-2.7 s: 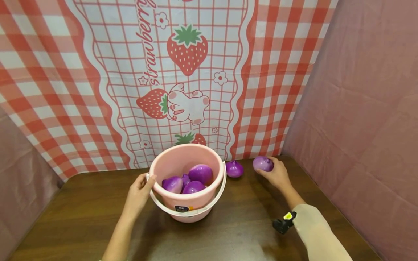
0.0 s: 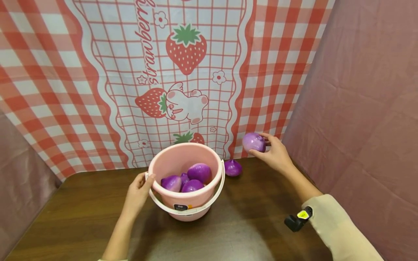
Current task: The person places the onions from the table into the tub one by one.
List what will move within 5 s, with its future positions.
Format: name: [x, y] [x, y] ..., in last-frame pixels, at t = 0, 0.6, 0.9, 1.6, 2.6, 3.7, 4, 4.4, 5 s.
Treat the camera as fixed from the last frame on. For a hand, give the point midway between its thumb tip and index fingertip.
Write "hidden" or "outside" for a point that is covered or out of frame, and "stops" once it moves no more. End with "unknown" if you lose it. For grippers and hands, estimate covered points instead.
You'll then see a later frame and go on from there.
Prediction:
light purple onion: [253, 143] [249, 139] [247, 137] [245, 136] [237, 135] [223, 136] [218, 138] [211, 140] [199, 145]
right hand: [257, 142] [254, 139] [252, 138] [249, 137] [241, 135] [228, 137] [223, 138] [216, 140] [204, 145]

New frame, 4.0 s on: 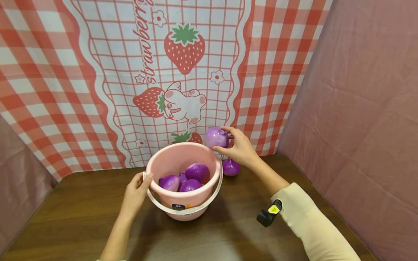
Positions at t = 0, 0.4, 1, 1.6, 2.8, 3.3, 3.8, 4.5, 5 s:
light purple onion: [216, 138] [209, 139] [198, 144] [190, 148] [180, 150] [177, 152] [176, 164] stops
right hand: [221, 138] [214, 140] [202, 145] [194, 148] [185, 150] [181, 152] [182, 153] [196, 146] [211, 144]

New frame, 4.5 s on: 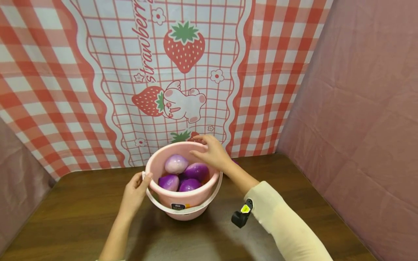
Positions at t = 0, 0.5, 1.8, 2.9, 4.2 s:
right hand: [196, 145] [210, 144] [238, 158] [235, 166] [236, 166]

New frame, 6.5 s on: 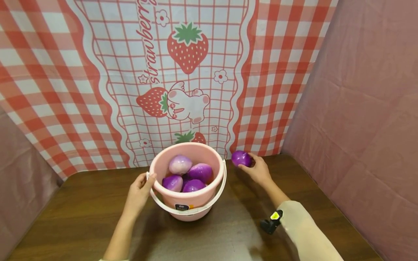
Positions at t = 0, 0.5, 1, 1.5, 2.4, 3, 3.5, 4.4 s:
dark purple onion: [241, 159] [244, 156] [243, 153] [246, 148] [244, 143] [244, 141] [241, 141] [231, 141]
right hand: [248, 159] [251, 156] [250, 153] [253, 148] [252, 143] [251, 142] [248, 141] [239, 142]

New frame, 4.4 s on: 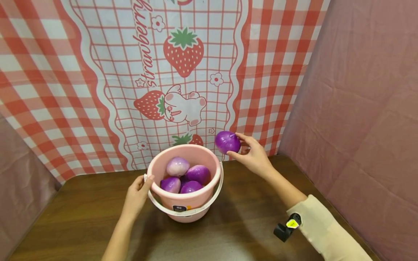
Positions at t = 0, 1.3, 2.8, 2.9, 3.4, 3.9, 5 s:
dark purple onion: [227, 142] [208, 147] [193, 151] [192, 152] [186, 152] [183, 154] [177, 165]
right hand: [235, 143] [217, 147] [201, 151] [199, 152] [194, 152] [190, 153] [184, 163]

